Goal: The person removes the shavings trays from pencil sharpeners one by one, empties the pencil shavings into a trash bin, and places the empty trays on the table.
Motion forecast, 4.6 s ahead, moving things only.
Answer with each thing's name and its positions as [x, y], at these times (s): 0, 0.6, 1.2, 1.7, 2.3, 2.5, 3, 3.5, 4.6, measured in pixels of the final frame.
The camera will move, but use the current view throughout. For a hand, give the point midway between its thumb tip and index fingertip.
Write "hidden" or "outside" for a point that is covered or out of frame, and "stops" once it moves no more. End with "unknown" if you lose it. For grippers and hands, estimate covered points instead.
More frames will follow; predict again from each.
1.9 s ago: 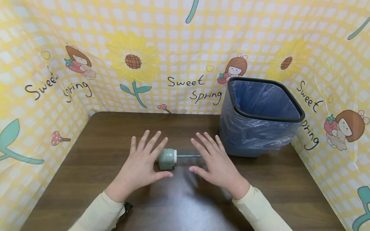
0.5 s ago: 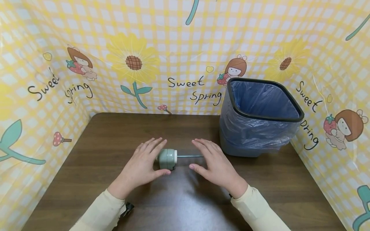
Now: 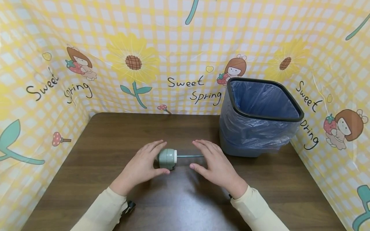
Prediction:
green pencil sharpener with inserted pencil: [166, 158] [166, 158] [166, 158] [167, 159] [167, 158] [166, 157] [163, 159] [158, 157] [158, 154]
left hand: [162, 156] [163, 156] [163, 156] [162, 156] [162, 156] [162, 156] [159, 156] [154, 155] [154, 153]

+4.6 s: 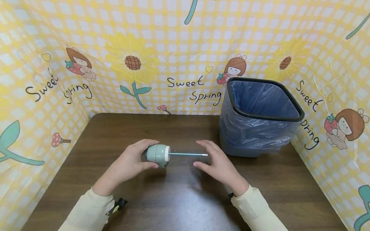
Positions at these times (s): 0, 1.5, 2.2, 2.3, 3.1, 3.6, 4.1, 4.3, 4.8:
green pencil sharpener with inserted pencil: [157, 154] [165, 153] [168, 153] stops
left hand: [154, 153] [161, 153] [165, 153] stops
right hand: [189, 152] [179, 154] [174, 156] [174, 156] [173, 156] [173, 157] stops

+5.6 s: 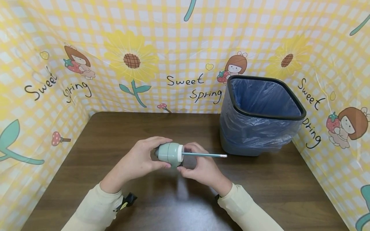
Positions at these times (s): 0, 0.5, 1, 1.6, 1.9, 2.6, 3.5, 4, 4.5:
green pencil sharpener with inserted pencil: [170, 153] [169, 153] [168, 154] [165, 153] [165, 153] [164, 152] [162, 151] [159, 150] [158, 150]
left hand: [166, 153] [166, 154] [165, 154] [162, 153] [162, 153] [160, 153] [158, 152] [156, 151] [155, 150]

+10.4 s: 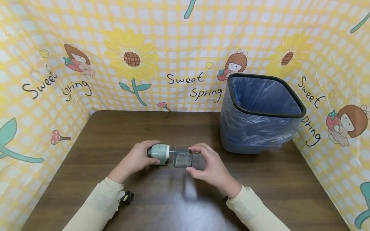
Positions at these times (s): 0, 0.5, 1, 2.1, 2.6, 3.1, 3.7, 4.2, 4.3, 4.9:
translucent gray shavings tray: [183, 159] [185, 156] [189, 153] [201, 139] [207, 130] [215, 120] [228, 107] [239, 97] [241, 95] [247, 89]
right hand: [182, 159] [186, 156] [189, 154] [201, 141] [207, 132] [216, 122] [230, 109] [239, 99] [241, 98] [248, 91]

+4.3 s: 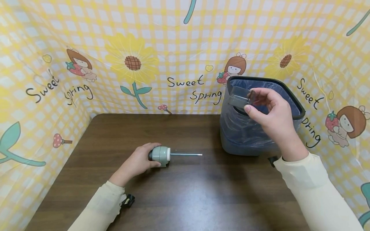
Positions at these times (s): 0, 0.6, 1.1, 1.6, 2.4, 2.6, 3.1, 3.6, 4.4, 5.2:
translucent gray shavings tray: [241, 98] [247, 92] [251, 88] [254, 87] [257, 89] [259, 89] [260, 91] [261, 92] stops
right hand: [240, 100] [247, 94] [251, 90] [255, 89] [257, 90] [258, 91] [259, 92] stops

